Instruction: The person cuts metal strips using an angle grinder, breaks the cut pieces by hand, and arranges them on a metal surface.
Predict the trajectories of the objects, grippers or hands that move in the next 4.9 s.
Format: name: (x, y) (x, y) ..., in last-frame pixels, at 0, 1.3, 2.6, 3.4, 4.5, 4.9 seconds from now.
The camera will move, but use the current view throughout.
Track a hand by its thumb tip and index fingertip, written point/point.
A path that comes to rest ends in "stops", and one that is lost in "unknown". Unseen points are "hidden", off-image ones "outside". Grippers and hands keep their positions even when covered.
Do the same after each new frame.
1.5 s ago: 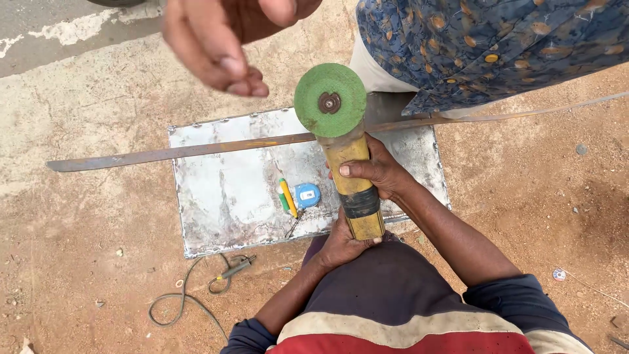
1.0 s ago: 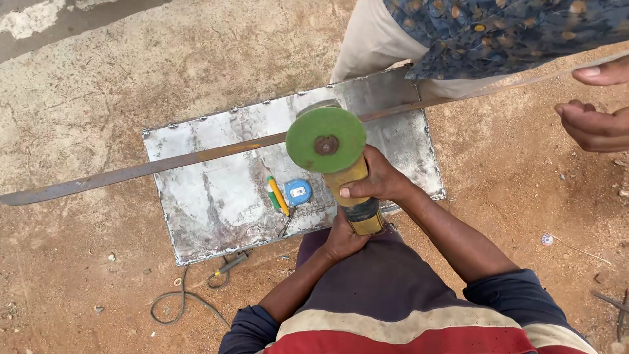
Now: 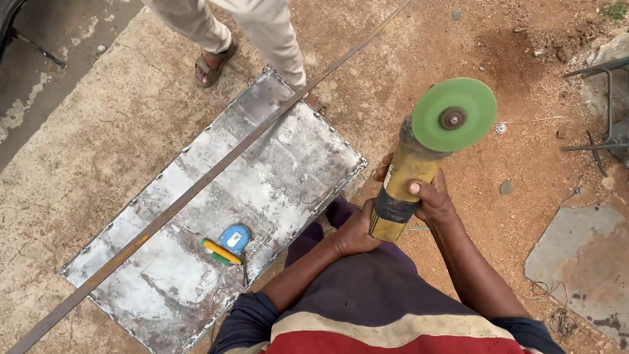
yellow angle grinder with green disc: (418, 167) (381, 116) (376, 108) stops
long rusty metal strip: (258, 134) (295, 117) (299, 122) (299, 125) stops
left hand: (392, 240)/(384, 199) (284, 136)/(277, 136) (288, 144)/(277, 144) (287, 148)/(275, 141) (281, 148)/(272, 141) (279, 148)/(273, 141)
right hand: (408, 187)/(395, 156) (381, 136)/(382, 104) (381, 129)/(381, 93) (384, 129)/(384, 91) stops

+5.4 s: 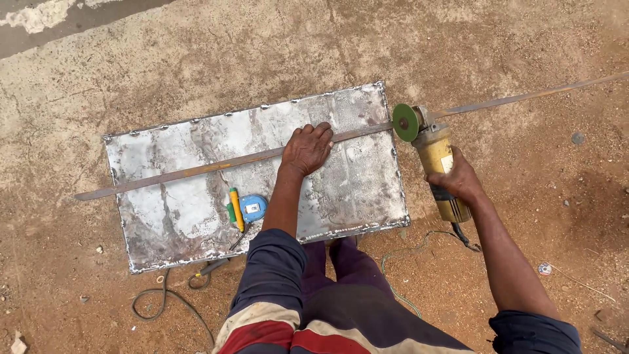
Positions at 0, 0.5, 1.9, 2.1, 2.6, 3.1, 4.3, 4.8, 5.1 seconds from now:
yellow angle grinder with green disc: (434, 157) (433, 160) (436, 157) (438, 158) (433, 159) (435, 160) (435, 162) (452, 194) (458, 218)
long rusty metal strip: (354, 134) (353, 136) (356, 136) (358, 135) (356, 137) (354, 139) (347, 141) (346, 135) (352, 147)
left hand: (331, 143)/(330, 132) (330, 146)/(329, 135) (334, 144)/(334, 133) (334, 143)/(335, 133) (333, 145)/(332, 134) (334, 145)/(332, 132) (332, 143)/(331, 130) (334, 145)/(326, 133) (345, 157)/(328, 156)
right hand: (428, 181)/(451, 146) (426, 184)/(449, 150) (430, 181)/(458, 147) (430, 181)/(458, 147) (427, 182)/(454, 148) (430, 184)/(456, 151) (431, 186)/(453, 153) (445, 217)/(446, 196) (449, 240)/(450, 217)

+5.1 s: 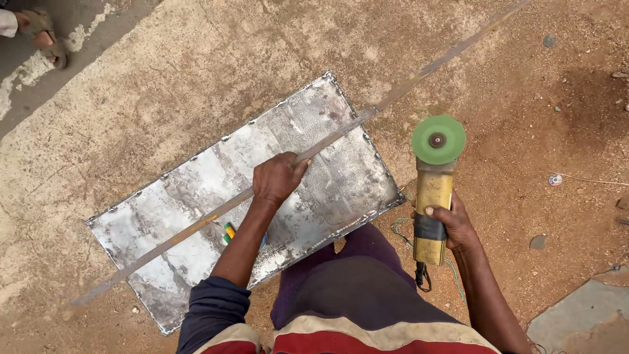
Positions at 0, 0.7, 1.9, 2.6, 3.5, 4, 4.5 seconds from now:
yellow angle grinder with green disc: (434, 187) (428, 229) (404, 190) (399, 201) (324, 207) (327, 223) (327, 223)
long rusty metal strip: (329, 140) (251, 149) (255, 126) (255, 126) (255, 126) (271, 140) (304, 85)
left hand: (308, 162)/(293, 165) (148, 247)/(126, 255) (409, 269)/(416, 249) (417, 259)/(391, 225) (189, 267)/(174, 257) (153, 246)/(123, 232) (135, 200)/(108, 213)
right hand: (429, 211)/(428, 187) (431, 247)/(420, 218) (398, 195)/(391, 181) (390, 224)/(383, 183) (349, 221)/(337, 185) (286, 163)/(272, 132) (308, 88)/(332, 91)

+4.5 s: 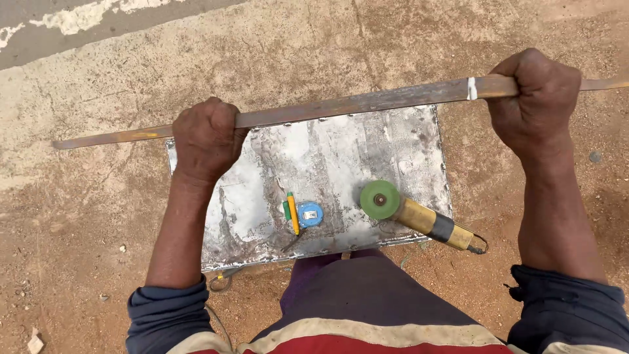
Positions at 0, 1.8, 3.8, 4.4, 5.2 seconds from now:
long rusty metal strip: (393, 98) (419, 128) hidden hidden hidden
shorter rusty metal strip: hidden outside (328, 191) (353, 187) (345, 207)
left hand: (261, 118)/(237, 118) outside (223, 197)/(205, 199) (228, 193)/(207, 192) (224, 219)/(210, 216)
right hand: (483, 76)/(501, 88) (283, 199)/(284, 156) unknown

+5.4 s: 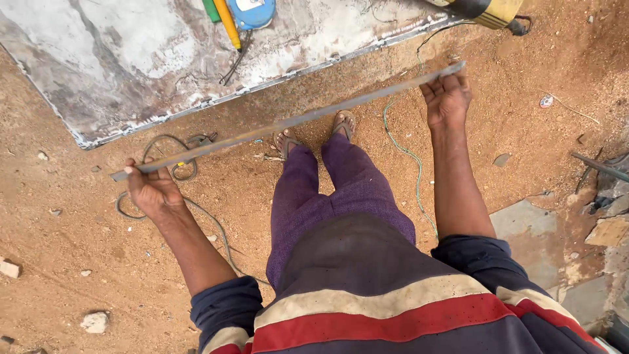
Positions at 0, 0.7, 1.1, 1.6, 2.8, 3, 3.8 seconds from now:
shorter rusty metal strip: (290, 122) outside outside outside outside outside outside
left hand: (129, 164)/(132, 161) outside outside outside outside outside outside
right hand: (443, 72)/(451, 63) outside outside outside outside outside outside

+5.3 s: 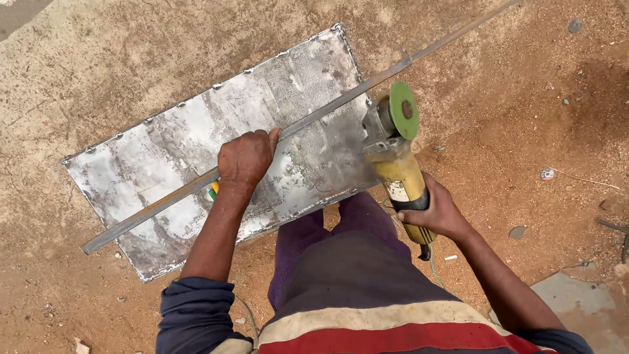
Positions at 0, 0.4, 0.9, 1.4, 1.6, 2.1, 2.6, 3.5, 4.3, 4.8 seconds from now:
yellow angle grinder with green disc: (398, 167) (535, 185) (502, 155) (479, 150) (474, 152) (468, 155) (462, 153) (394, 159) (417, 120) (417, 118)
long rusty metal strip: (329, 108) (320, 125) (307, 135) (303, 132) (304, 131) (308, 132) (307, 131) (310, 131) (264, 157) (264, 157)
shorter rusty metal strip: (260, 148) (186, 197) (181, 205) (182, 202) (182, 203) (184, 201) (185, 203) (188, 198) (344, 129) (344, 129)
left hand: (278, 134)/(259, 150) (163, 198)/(144, 217) (165, 196)/(146, 219) (160, 200)/(140, 221) (158, 200)/(137, 224) (157, 201)/(134, 220) (162, 202)/(135, 220) (187, 212)/(152, 203) (300, 184)/(288, 162) (392, 191)/(378, 168)
right hand: (399, 219)/(403, 179) (531, 240)/(473, 156) (480, 202)/(462, 144) (460, 192)/(445, 159) (454, 192)/(444, 156) (448, 193)/(438, 157) (443, 191)/(435, 156) (392, 200)/(386, 168) (408, 141)/(393, 130) (413, 128)/(392, 128)

